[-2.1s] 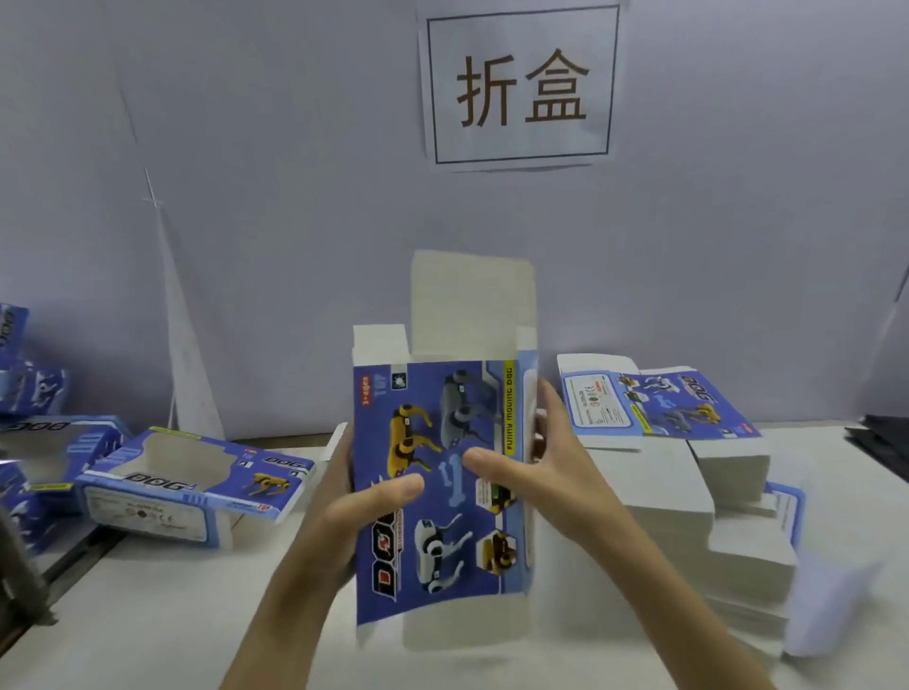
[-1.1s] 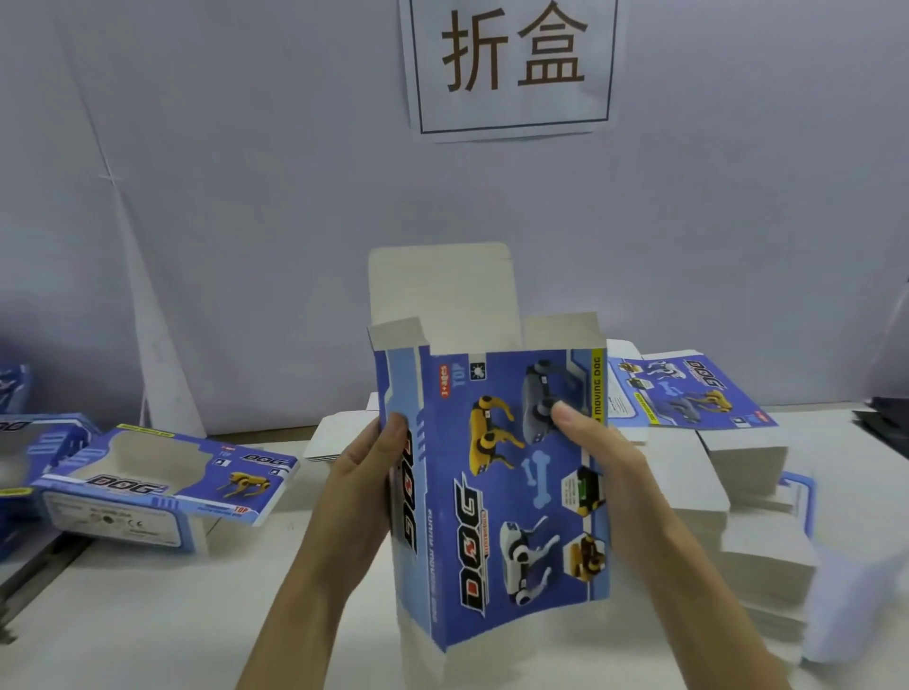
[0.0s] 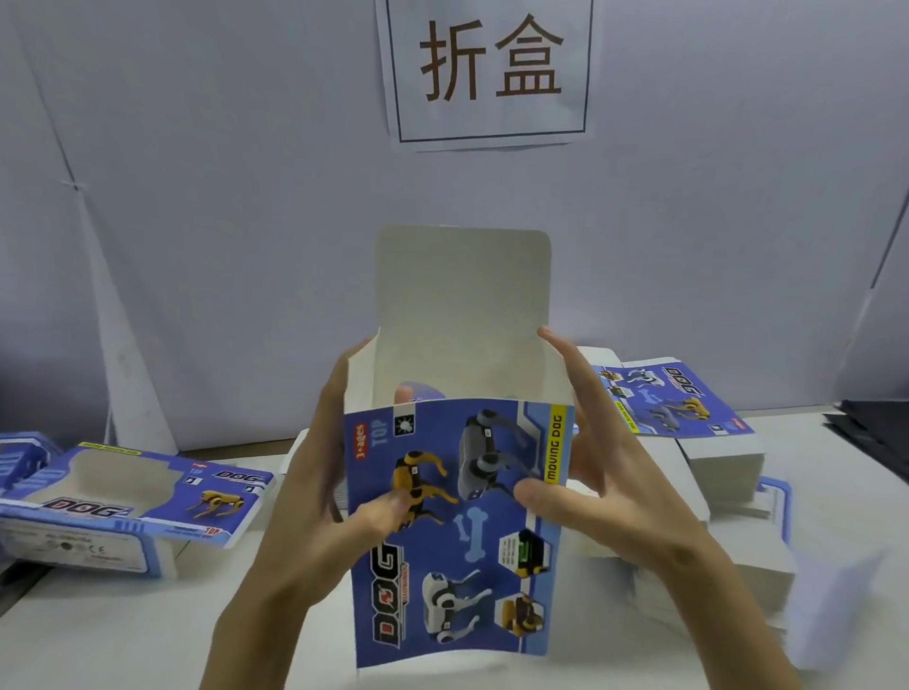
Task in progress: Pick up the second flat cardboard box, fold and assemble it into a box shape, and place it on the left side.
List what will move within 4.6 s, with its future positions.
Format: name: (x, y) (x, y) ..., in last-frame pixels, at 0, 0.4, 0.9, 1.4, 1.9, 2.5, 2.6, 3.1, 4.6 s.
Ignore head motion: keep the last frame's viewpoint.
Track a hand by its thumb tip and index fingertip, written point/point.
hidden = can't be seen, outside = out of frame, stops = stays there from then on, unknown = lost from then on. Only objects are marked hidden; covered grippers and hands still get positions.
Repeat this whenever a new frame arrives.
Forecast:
blue toy dog cardboard box: (457, 505) (466, 521) (450, 462) (443, 475) (433, 500) (462, 538) (462, 540) (456, 542) (440, 458)
left hand: (404, 488)/(379, 383) (404, 513)/(393, 414) (322, 386)/(368, 335) (342, 399)/(336, 353) (374, 409)/(382, 372) (398, 477)/(409, 395) (391, 481)/(393, 407) (367, 509)/(381, 406) (495, 507)/(398, 396)
right hand: (510, 487)/(537, 331) (533, 513)/(521, 391) (498, 503)/(505, 386) (463, 539)/(456, 417) (485, 526)/(476, 396) (531, 474)/(515, 370) (528, 478)/(513, 389) (542, 510)/(518, 408) (450, 522)/(487, 412)

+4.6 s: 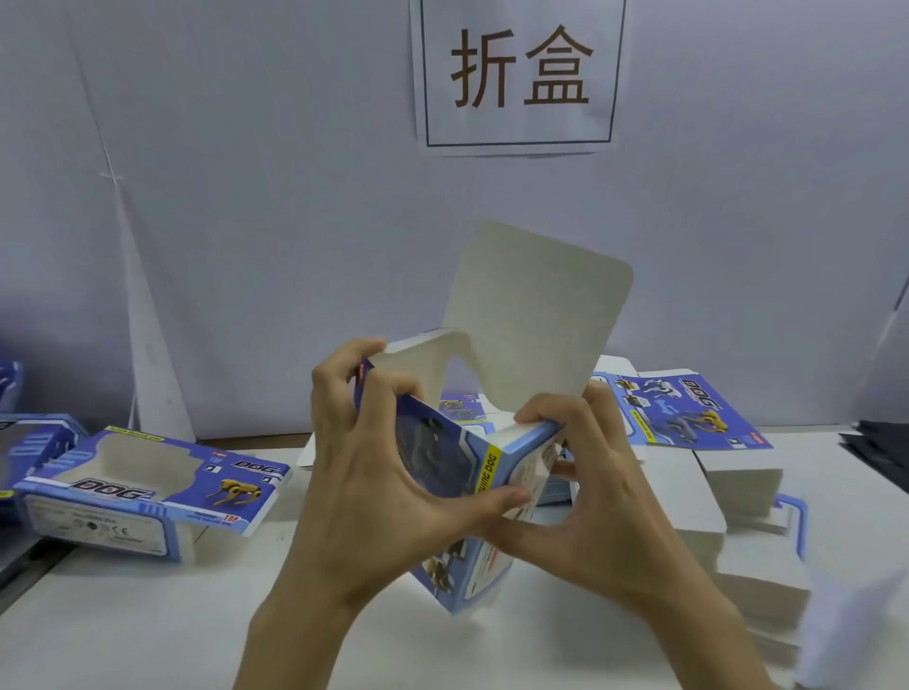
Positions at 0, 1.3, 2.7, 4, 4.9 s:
blue toy dog cardboard box: (469, 455) (449, 468) (448, 471) (447, 463) (429, 460)
left hand: (522, 505)/(430, 393) (503, 533)/(461, 421) (537, 573)/(518, 474) (546, 555)/(505, 451) (559, 539)/(525, 443)
right hand: (476, 517)/(514, 413) (576, 434)/(667, 304) (628, 389)/(589, 384) (563, 461)/(578, 361) (532, 433)/(493, 373)

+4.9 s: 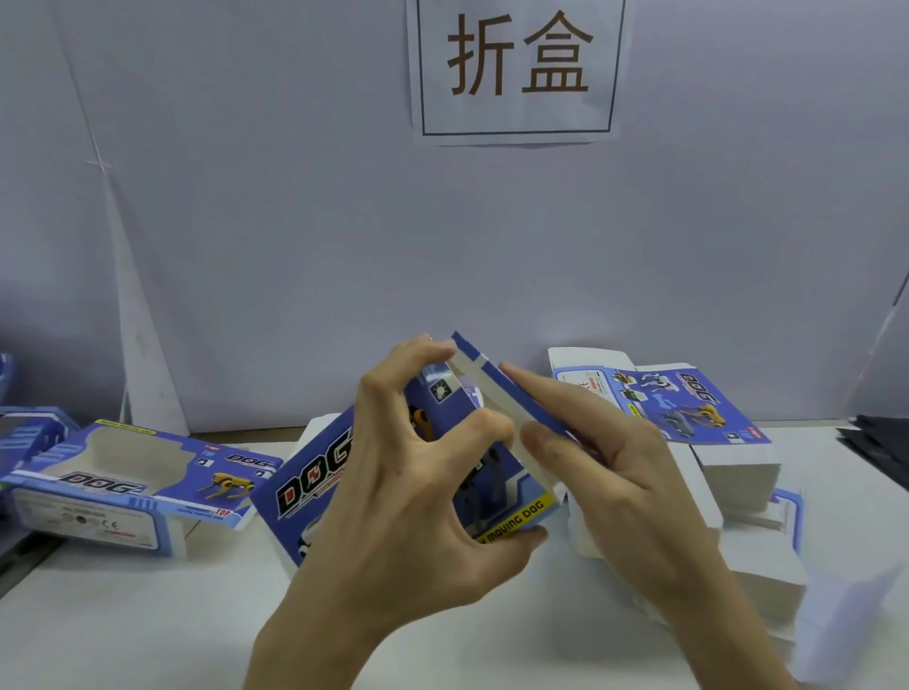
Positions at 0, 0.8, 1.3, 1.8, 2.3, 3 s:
blue toy dog cardboard box: (419, 455) (470, 546) (462, 546) (468, 545) (471, 410) (482, 413)
left hand: (552, 536)/(518, 438) (442, 448)/(431, 344) (405, 431)/(413, 404) (423, 440)/(409, 401) (365, 394)/(423, 417) (391, 403)/(402, 382)
right hand: (526, 428)/(486, 366) (564, 433)/(537, 399) (557, 423)/(553, 408) (547, 414)/(521, 402) (492, 427)/(499, 456) (542, 417)/(522, 394)

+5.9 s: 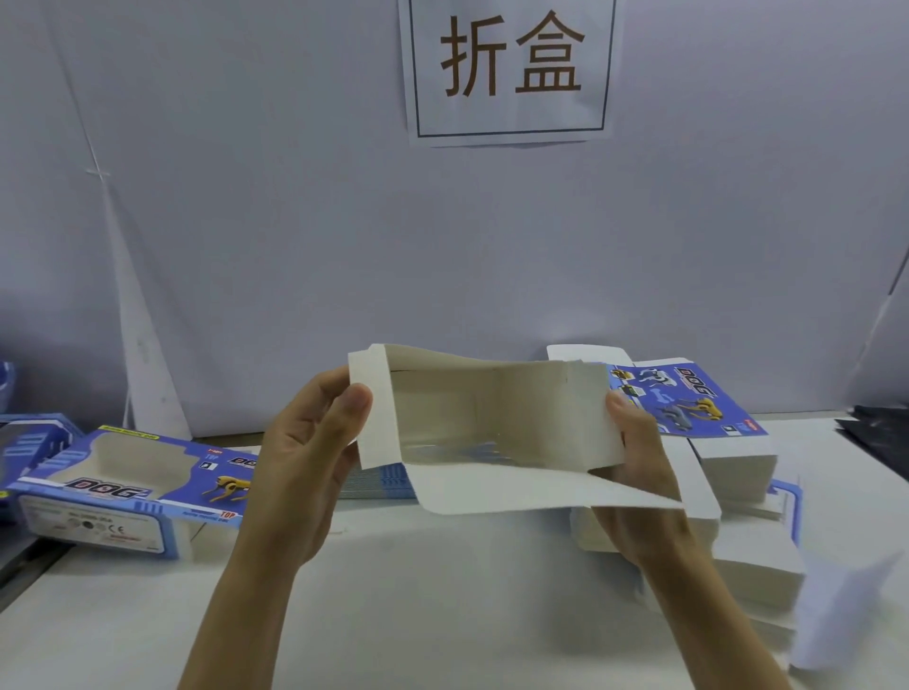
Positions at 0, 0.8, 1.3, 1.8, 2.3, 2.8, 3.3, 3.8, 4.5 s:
blue toy dog cardboard box: (490, 427) (504, 449) (487, 431) (462, 428) (357, 346) (413, 345) (394, 346) (401, 346) (383, 371)
left hand: (364, 401)/(385, 368) (419, 465)/(436, 431) (340, 387)/(399, 390) (371, 358)/(420, 409) (313, 376)/(308, 352) (423, 405)/(298, 356) (380, 396)/(319, 355) (381, 398)/(329, 355) (428, 430)/(372, 401)
right hand: (594, 391)/(578, 392) (584, 394)/(556, 386) (585, 387)/(555, 378) (596, 388)/(568, 385) (560, 383)/(522, 401) (594, 412)/(598, 369) (615, 379)/(573, 358) (593, 386)/(574, 367) (531, 457)/(520, 494)

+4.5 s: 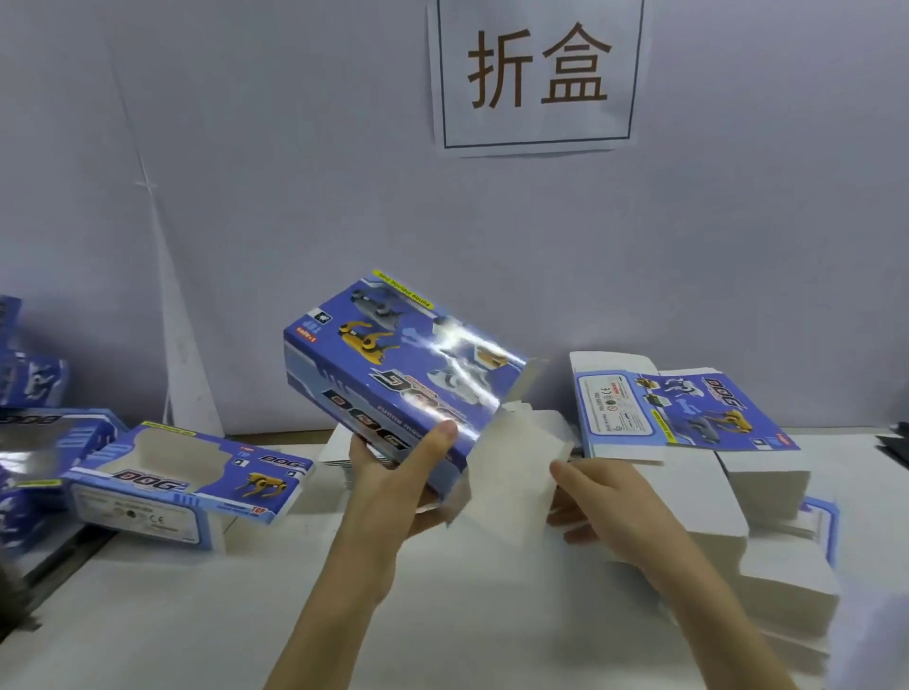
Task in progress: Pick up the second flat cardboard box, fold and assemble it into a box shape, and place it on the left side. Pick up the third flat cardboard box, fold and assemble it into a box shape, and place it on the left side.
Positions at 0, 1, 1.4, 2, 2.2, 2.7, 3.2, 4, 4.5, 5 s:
blue toy dog cardboard box: (412, 377) (17, 200) (117, 458) stops
blue toy dog cardboard box: (685, 415) (685, 415) (685, 415) (654, 424) (668, 427) (601, 423) (494, 382) (443, 434) (461, 448) (462, 450)
left hand: (452, 435)/(397, 405) outside/(69, 315) (267, 442)/(276, 440) (449, 523)/(460, 517) (533, 502)/(554, 514) (532, 451)/(542, 461) (420, 472)/(429, 442) (466, 529)/(405, 446) (475, 540)/(398, 464) (418, 534)/(404, 477)
right hand: (552, 464)/(540, 501) (601, 595)/(620, 511) (591, 600)/(610, 510) (604, 533)/(613, 469) (580, 530)/(584, 510) (515, 519)/(516, 516) (592, 467)/(608, 415) (525, 504)/(518, 479) (492, 534)/(505, 509) (515, 530)/(511, 465)

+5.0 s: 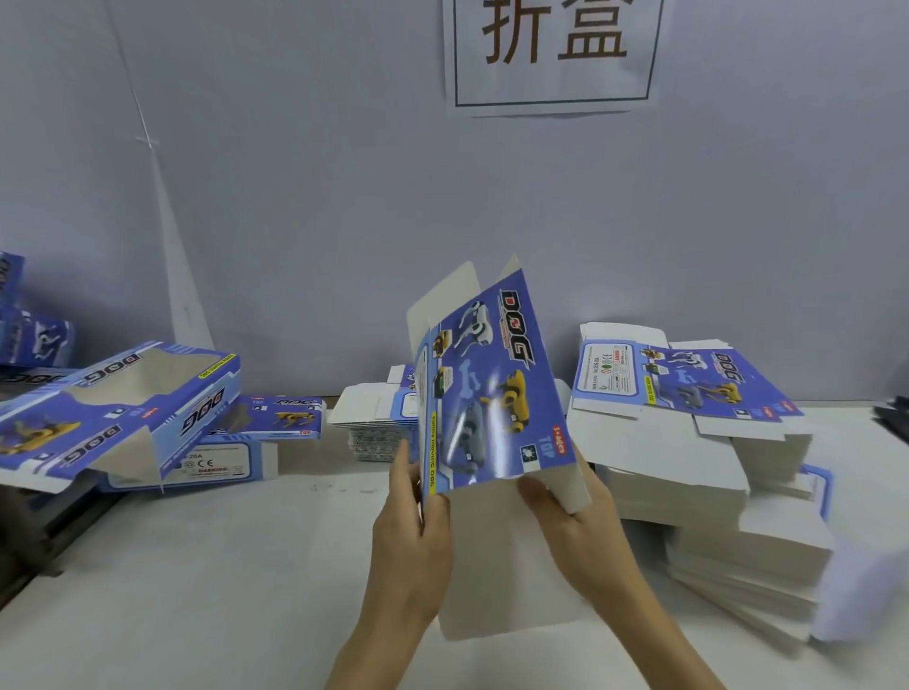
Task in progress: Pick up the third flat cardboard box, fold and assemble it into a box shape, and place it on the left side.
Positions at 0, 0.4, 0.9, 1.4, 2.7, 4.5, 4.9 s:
blue toy dog cardboard box: (490, 391) (493, 412) (445, 439) (448, 487) (462, 540) (595, 434) (512, 336)
left hand: (430, 488)/(417, 435) (453, 479)/(437, 438) (449, 481)/(450, 502) (445, 519)/(424, 559) (406, 504)/(426, 515) (501, 532)/(525, 373) (470, 390)/(452, 351)
right hand: (526, 484)/(523, 423) (525, 482)/(514, 443) (496, 512)/(508, 418) (488, 516)/(478, 498) (515, 493)/(503, 528) unknown

